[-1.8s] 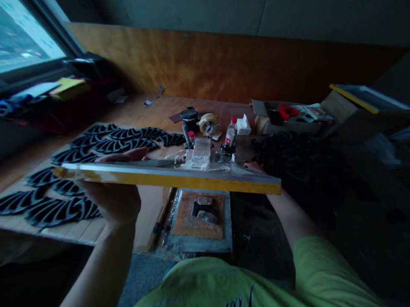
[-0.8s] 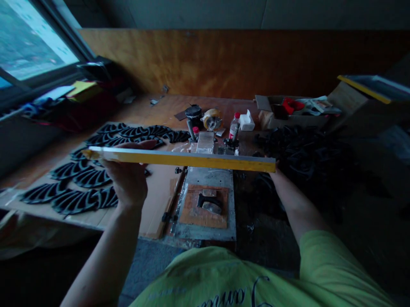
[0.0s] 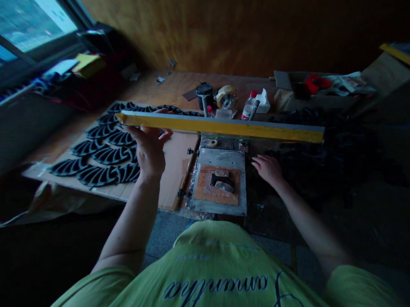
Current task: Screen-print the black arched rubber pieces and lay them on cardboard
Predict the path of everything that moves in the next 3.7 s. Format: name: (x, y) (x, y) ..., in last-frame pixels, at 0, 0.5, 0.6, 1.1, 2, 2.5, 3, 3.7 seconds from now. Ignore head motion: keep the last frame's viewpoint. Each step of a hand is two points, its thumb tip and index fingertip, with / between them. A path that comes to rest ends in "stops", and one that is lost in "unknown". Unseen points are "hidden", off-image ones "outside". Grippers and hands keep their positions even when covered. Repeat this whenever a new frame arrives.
yellow-edged screen printing frame: (221, 131) (217, 129) (220, 127) (222, 125) (221, 124) (224, 130) (216, 181) (219, 178)
small ink squeegee: (224, 114) (224, 114) (224, 114) (224, 114) (224, 114) (224, 114) (224, 114) (218, 163)
left hand: (125, 124)/(167, 128) (127, 124)/(162, 128) (133, 123)/(163, 127) (142, 128)/(167, 135) (145, 124)/(166, 129) (151, 129)/(170, 135) (182, 177)/(186, 172) (192, 184)/(191, 176)
right hand: (252, 164)/(251, 160) (209, 194)/(206, 180) (210, 193)/(207, 179) (228, 186)/(227, 178) (226, 187)/(223, 179) (226, 185)/(224, 177) (247, 174)/(242, 171) (223, 162)/(225, 148)

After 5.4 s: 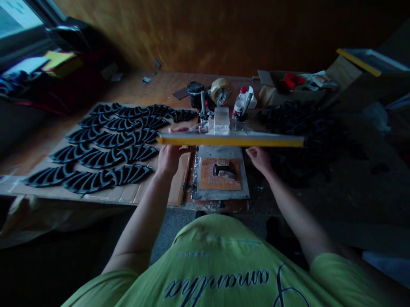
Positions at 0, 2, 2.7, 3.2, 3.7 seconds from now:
yellow-edged screen printing frame: (227, 139) (223, 166) (220, 167) (222, 168) (228, 121)
small ink squeegee: (222, 119) (222, 119) (224, 175) (221, 163) (222, 143)
left hand: (171, 128)/(186, 134) (183, 160)/(189, 160) (196, 177)/(193, 169) (195, 176)/(192, 169) (166, 120)/(185, 125)

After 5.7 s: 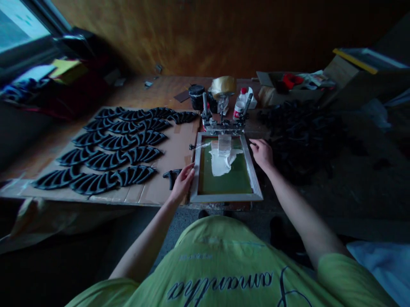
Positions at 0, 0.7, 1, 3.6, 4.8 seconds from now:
small ink squeegee: (224, 144) (227, 172) (222, 174) (223, 139) (224, 171)
left hand: (194, 169)/(195, 165) (200, 176)/(198, 170) (200, 175)/(197, 170) (193, 166)/(197, 165) (199, 176)/(198, 172)
right hand: (248, 146)/(246, 140) (228, 174)/(225, 176) (225, 174)/(221, 175) (249, 143)/(246, 138) (222, 173)/(221, 173)

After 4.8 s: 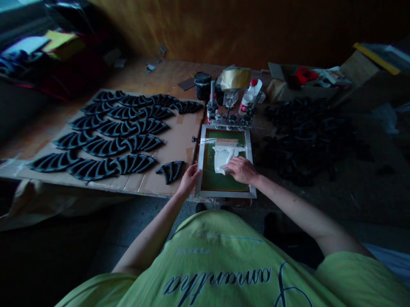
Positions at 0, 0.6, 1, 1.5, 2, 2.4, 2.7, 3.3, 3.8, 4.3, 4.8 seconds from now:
yellow-edged screen printing frame: (226, 160) (241, 112) (242, 100) (242, 100) (242, 100) (244, 103) (229, 161) (226, 161) (227, 162) (241, 115) (243, 103)
small ink squeegee: (227, 167) hidden hidden hidden hidden hidden (229, 132) (229, 168) (230, 163) hidden hidden
black arched rubber piece: hidden (231, 163) (212, 171) (186, 173) (159, 175) stops
black arched rubber piece: hidden hidden hidden hidden (239, 159) (228, 162) hidden hidden hidden (230, 163) (207, 173)
left hand: (201, 170)/(200, 165) (181, 108)/(195, 111) (216, 169)/(219, 176) unknown
right hand: (225, 169)/(223, 168) (240, 154)/(244, 154) (220, 170)/(218, 170) (269, 165)/(264, 162) (247, 160)/(242, 155) (234, 168)/(228, 164) (258, 147)/(254, 143) (233, 168)/(229, 170) (226, 166)/(223, 162) (249, 146)/(251, 146) (218, 172)/(218, 173)

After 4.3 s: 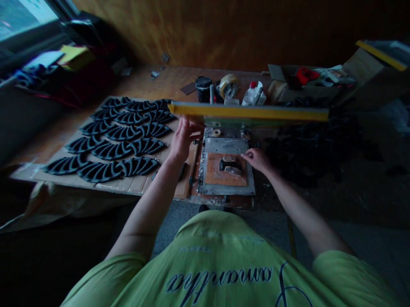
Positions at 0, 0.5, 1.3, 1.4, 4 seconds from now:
yellow-edged screen printing frame: (239, 116) (241, 104) (241, 104) (241, 104) (229, 157)
black arched rubber piece: (231, 165) (208, 174) (162, 179) (157, 180) (178, 121)
left hand: (186, 120)/(196, 123) (214, 172)/(219, 180) unknown
right hand: (249, 146)/(252, 147) (219, 173)/(219, 174) (268, 157)/(269, 155) (269, 155)/(273, 149) (260, 144)/(256, 141)

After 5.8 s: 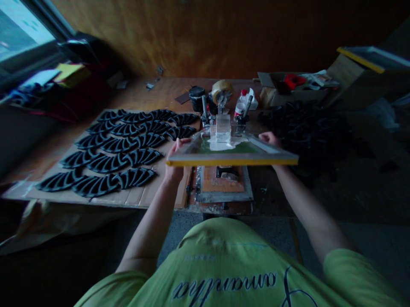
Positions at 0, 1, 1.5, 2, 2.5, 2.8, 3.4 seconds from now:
yellow-edged screen printing frame: (227, 151) (226, 116) (226, 116) (225, 169) stops
small ink squeegee: (223, 127) (223, 127) (223, 127) (223, 127) (222, 162) (226, 171) (223, 141)
black arched rubber piece: (226, 171) (191, 175) (179, 176) (179, 176) (179, 176) (179, 176) hidden
black arched rubber piece: hidden (271, 157) (229, 171) hidden hidden hidden hidden
right hand: (255, 136)/(256, 135) (270, 157)/(272, 156) (234, 169)/(227, 167) (247, 159)/(241, 157) (226, 167)/(223, 169) (228, 174)/(227, 176) (240, 134)/(241, 124)

